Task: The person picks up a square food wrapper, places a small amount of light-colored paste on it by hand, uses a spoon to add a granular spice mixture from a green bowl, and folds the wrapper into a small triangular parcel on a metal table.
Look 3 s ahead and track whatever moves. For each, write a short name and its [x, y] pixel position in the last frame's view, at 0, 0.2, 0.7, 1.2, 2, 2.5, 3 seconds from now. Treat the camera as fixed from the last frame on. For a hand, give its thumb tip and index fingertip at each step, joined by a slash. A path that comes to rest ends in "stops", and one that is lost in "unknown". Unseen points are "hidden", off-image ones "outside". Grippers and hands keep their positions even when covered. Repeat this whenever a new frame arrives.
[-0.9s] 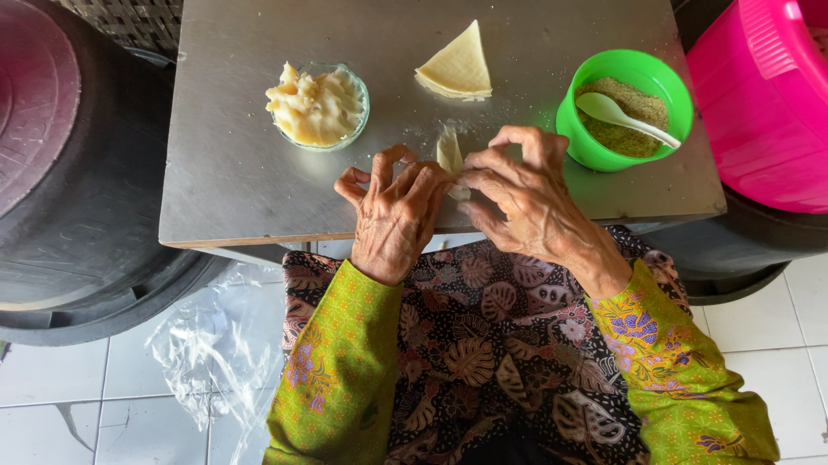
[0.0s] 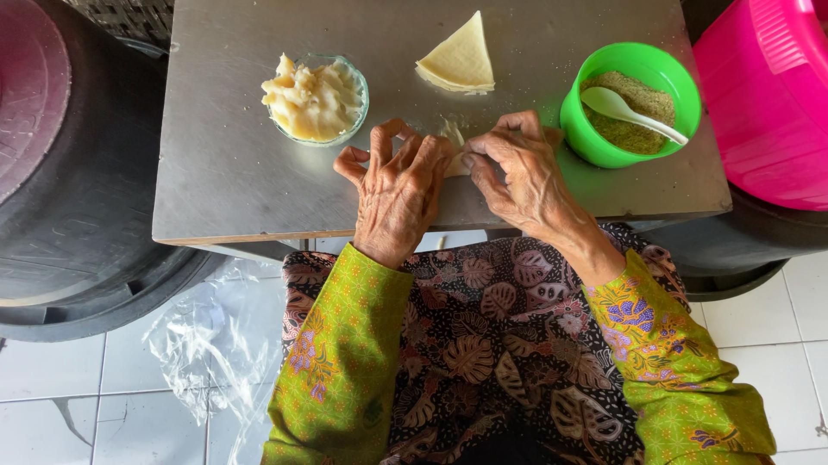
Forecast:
left hand: [443, 161]/[446, 149] [442, 158]/[446, 146] [442, 150]/[433, 135] [432, 163]/[434, 137] [442, 175]/[445, 158] [438, 171]/[442, 150] [434, 170]/[439, 151]
right hand: [470, 165]/[467, 152] [467, 161]/[466, 150] [465, 162]/[464, 148] [459, 178]/[456, 158] [460, 167]/[460, 151] stops

